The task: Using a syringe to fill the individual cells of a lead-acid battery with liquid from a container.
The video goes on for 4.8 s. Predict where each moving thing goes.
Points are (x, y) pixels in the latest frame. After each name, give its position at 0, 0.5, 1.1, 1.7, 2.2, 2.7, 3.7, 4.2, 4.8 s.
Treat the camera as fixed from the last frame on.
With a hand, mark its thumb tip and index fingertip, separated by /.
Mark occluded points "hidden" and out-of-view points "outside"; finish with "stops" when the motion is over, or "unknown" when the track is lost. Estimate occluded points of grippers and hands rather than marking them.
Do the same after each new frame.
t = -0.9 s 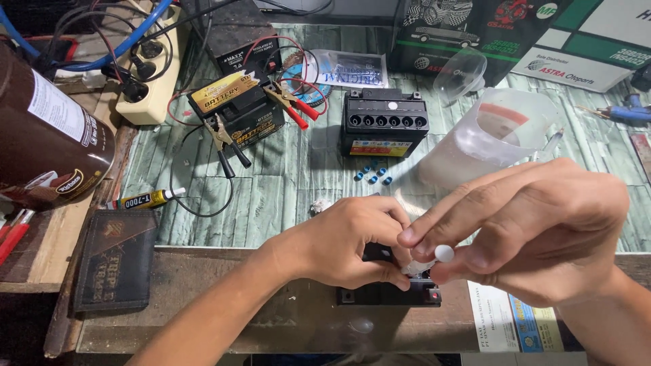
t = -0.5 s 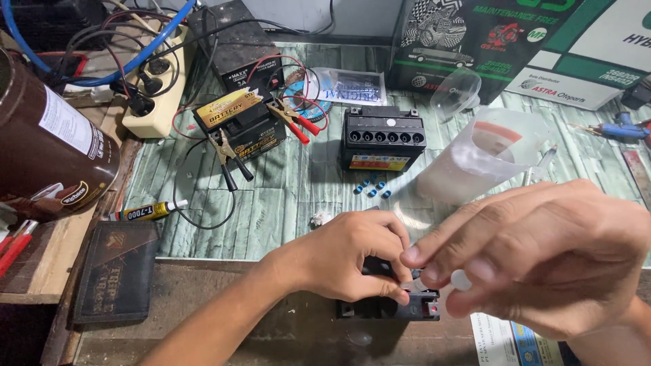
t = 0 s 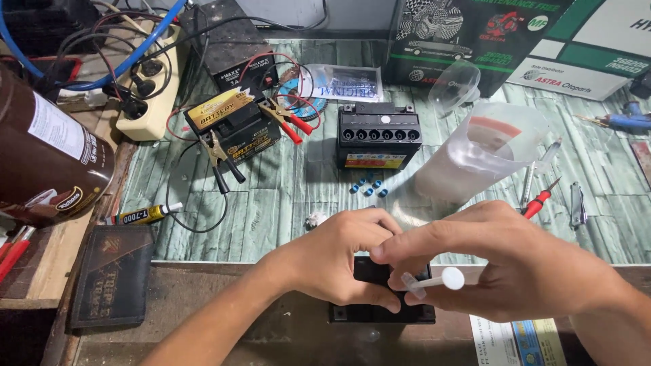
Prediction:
clear plastic syringe with white plunger: (417, 285) (411, 279) (417, 280) (413, 280) (422, 276) (420, 278) (635, 75) (608, 81) (603, 85)
left hand: (402, 310)/(400, 285) (405, 301)/(397, 284) (405, 301)/(394, 284) (403, 301)/(395, 277) (404, 295)/(398, 280) (399, 293)/(392, 279) (351, 189)/(351, 196) stops
right hand: (409, 294)/(385, 258) (405, 296)/(376, 257) (405, 293)/(375, 257) (415, 299)/(383, 257) (414, 296)/(384, 256) (407, 291)/(378, 256) outside/(649, 49) (621, 51)/(612, 70) (615, 53)/(613, 72)

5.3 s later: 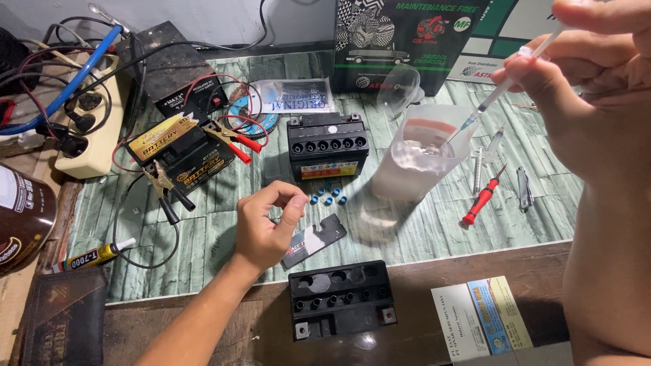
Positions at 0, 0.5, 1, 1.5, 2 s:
clear plastic syringe with white plunger: (506, 83) (505, 85) (502, 83) (415, 226) (336, 287)
left hand: (300, 199)/(305, 206) (299, 197)/(306, 206) (298, 195)/(304, 205) (290, 196)/(300, 206) (315, 241)/(327, 240)
right hand: (513, 51)/(561, 10) (511, 57)/(555, 28) (509, 52)/(551, 20) (430, 235)/(437, 188) (340, 292)/(343, 274)

